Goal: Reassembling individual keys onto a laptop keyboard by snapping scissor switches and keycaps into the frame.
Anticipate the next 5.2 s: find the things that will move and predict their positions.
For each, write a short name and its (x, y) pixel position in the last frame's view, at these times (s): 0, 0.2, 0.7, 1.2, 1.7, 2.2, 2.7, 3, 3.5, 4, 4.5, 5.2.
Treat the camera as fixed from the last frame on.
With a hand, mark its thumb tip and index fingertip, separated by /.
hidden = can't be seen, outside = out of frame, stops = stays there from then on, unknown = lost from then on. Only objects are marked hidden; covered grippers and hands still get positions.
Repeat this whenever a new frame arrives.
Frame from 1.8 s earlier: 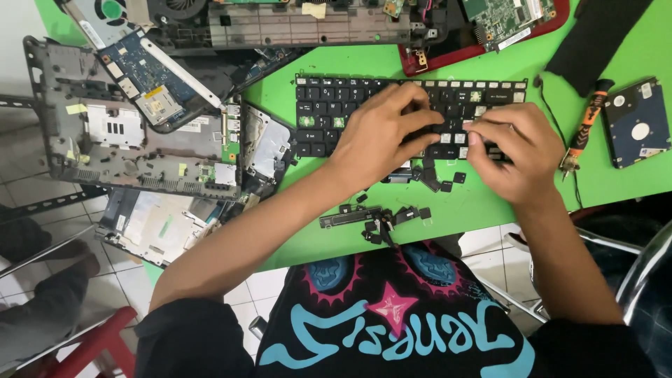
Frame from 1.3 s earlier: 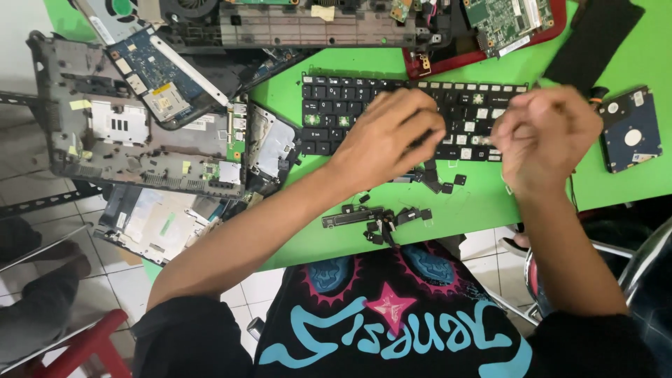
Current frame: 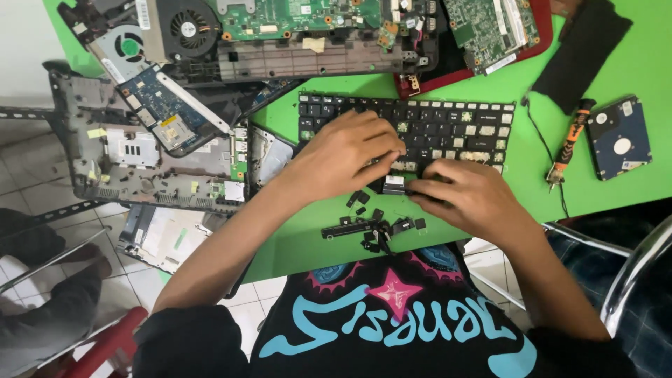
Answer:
small black keycap: (415, 195) (412, 194) (444, 162) (437, 156) (438, 156) (437, 156) (437, 158) (438, 157) (440, 156) (440, 156) hidden hidden
small black keycap: (419, 224) (419, 224) (419, 224) (419, 224) (419, 224) (419, 224) (419, 224) (419, 224) (419, 224) (440, 197) (451, 174) (491, 135)
left hand: (399, 154)/(397, 155) (405, 157)/(407, 157) (404, 159)/(421, 146) (416, 154)/(424, 147) (417, 153)/(424, 146) (417, 153)/(423, 146) (417, 154)/(423, 146) (417, 153)/(421, 147) (417, 149)/(420, 148) (420, 148)/(421, 150) (442, 178)/(456, 172) (487, 152)/(503, 131)
right hand: (416, 195)/(413, 187) (416, 198)/(416, 195) (443, 169)/(445, 156) (439, 160)/(442, 148) (445, 158)/(443, 152) (441, 164)/(439, 165) (434, 169)/(445, 172) (447, 161)/(444, 160) (427, 235)/(427, 218) (443, 201)/(446, 199) (458, 178)/(451, 178) (493, 136)/(499, 130)

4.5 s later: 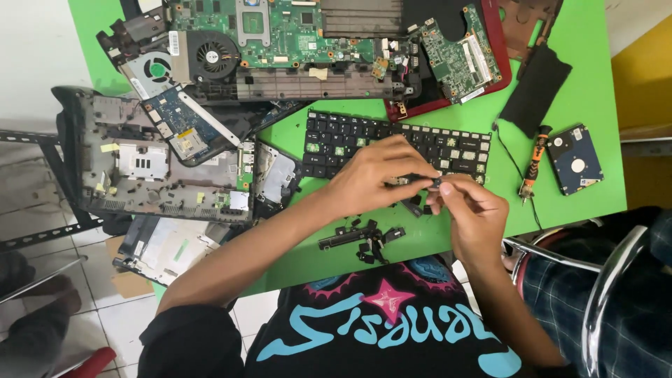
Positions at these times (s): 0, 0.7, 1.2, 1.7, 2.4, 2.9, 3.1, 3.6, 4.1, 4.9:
long black plastic strip: (342, 239) (342, 239) (342, 239) (342, 239) (342, 239) (342, 239) (342, 239) (342, 239) (342, 239) (344, 224)
small black keycap: (437, 183) (470, 148) (449, 173) (440, 173) (437, 174) (437, 174) (436, 174) (436, 173) hidden hidden
left hand: (430, 183)/(442, 176) (467, 161)/(479, 142) (434, 163)/(447, 155) (418, 159)/(431, 150) (419, 158)/(431, 151) (419, 158)/(431, 152) (419, 159)/(431, 151) (419, 159)/(429, 152) (419, 160)/(428, 152) (416, 160)/(423, 155)
right hand: (443, 187)/(437, 187) (471, 149)/(476, 143) (451, 181)/(451, 175) (443, 177)/(440, 175) (440, 178)/(440, 176) (439, 178)/(439, 179) (438, 178)/(439, 181) (438, 187)/(445, 191) (425, 204)/(419, 199) (381, 230)/(378, 224)

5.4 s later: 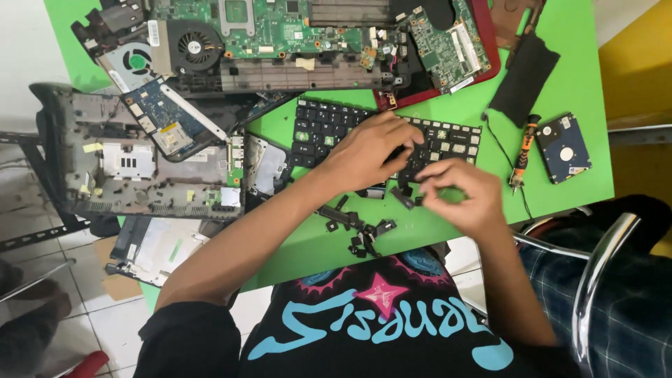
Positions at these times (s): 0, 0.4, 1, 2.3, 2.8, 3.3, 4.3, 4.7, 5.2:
small white scissor switch: (422, 187) (434, 158) (442, 158) (440, 151) (436, 152) (436, 154) (434, 154) (430, 151) (437, 152)
right hand: (423, 190)/(433, 193) (433, 158)/(440, 158) (441, 162)/(452, 153) (441, 159)/(440, 152) (439, 161)/(435, 156) (439, 161)/(437, 160) (439, 165)/(434, 164) (441, 161)/(434, 153) (443, 160)/(438, 146)

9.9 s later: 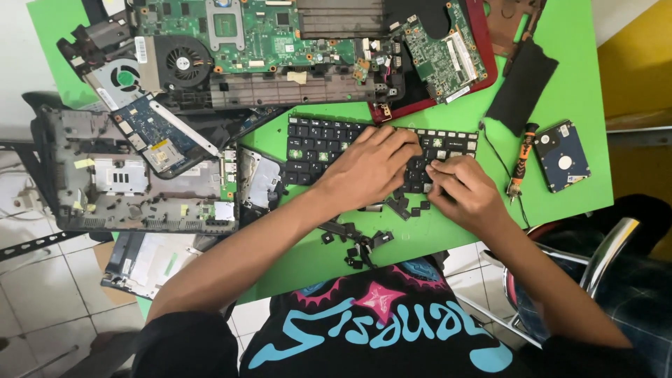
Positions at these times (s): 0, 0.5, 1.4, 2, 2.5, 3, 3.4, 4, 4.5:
small white scissor switch: (429, 166) (429, 167) (430, 172) (433, 171) (459, 159) (434, 173) stops
left hand: (403, 167)/(415, 153) (405, 167)/(415, 153) (405, 174)/(413, 161) (409, 177)/(417, 166) (410, 174)/(417, 163) (408, 173)/(417, 163) (409, 173)/(418, 161) (427, 173)/(427, 160) (431, 171)/(428, 168)
right hand: (433, 176)/(430, 178) (434, 174)/(429, 173) (434, 169)/(435, 160) (432, 174)/(438, 164) (459, 165)/(469, 166) (435, 174)/(436, 176) (436, 172)/(437, 170) (445, 169)/(445, 165) (440, 173)/(442, 171)

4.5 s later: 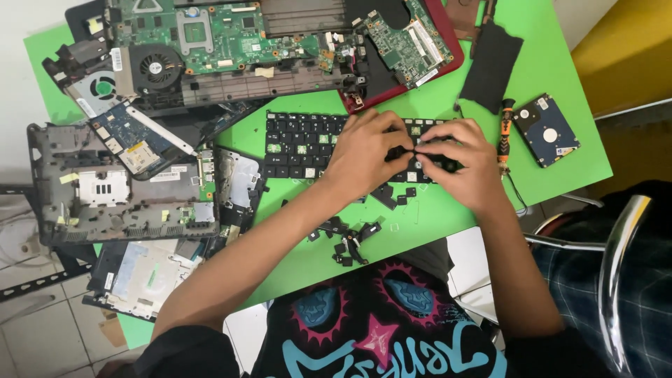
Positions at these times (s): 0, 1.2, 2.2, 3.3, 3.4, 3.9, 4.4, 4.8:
left hand: (410, 154)/(406, 151) (407, 156)/(401, 151) (404, 166)/(399, 151) (405, 156)/(404, 150) (398, 145)/(405, 142) stops
right hand: (418, 154)/(418, 151) (413, 155)/(421, 155) (416, 158)/(422, 152) (441, 113)/(434, 110) (424, 143)/(419, 135) (411, 166)/(414, 151) (420, 156)/(421, 148) (422, 153)/(419, 145)

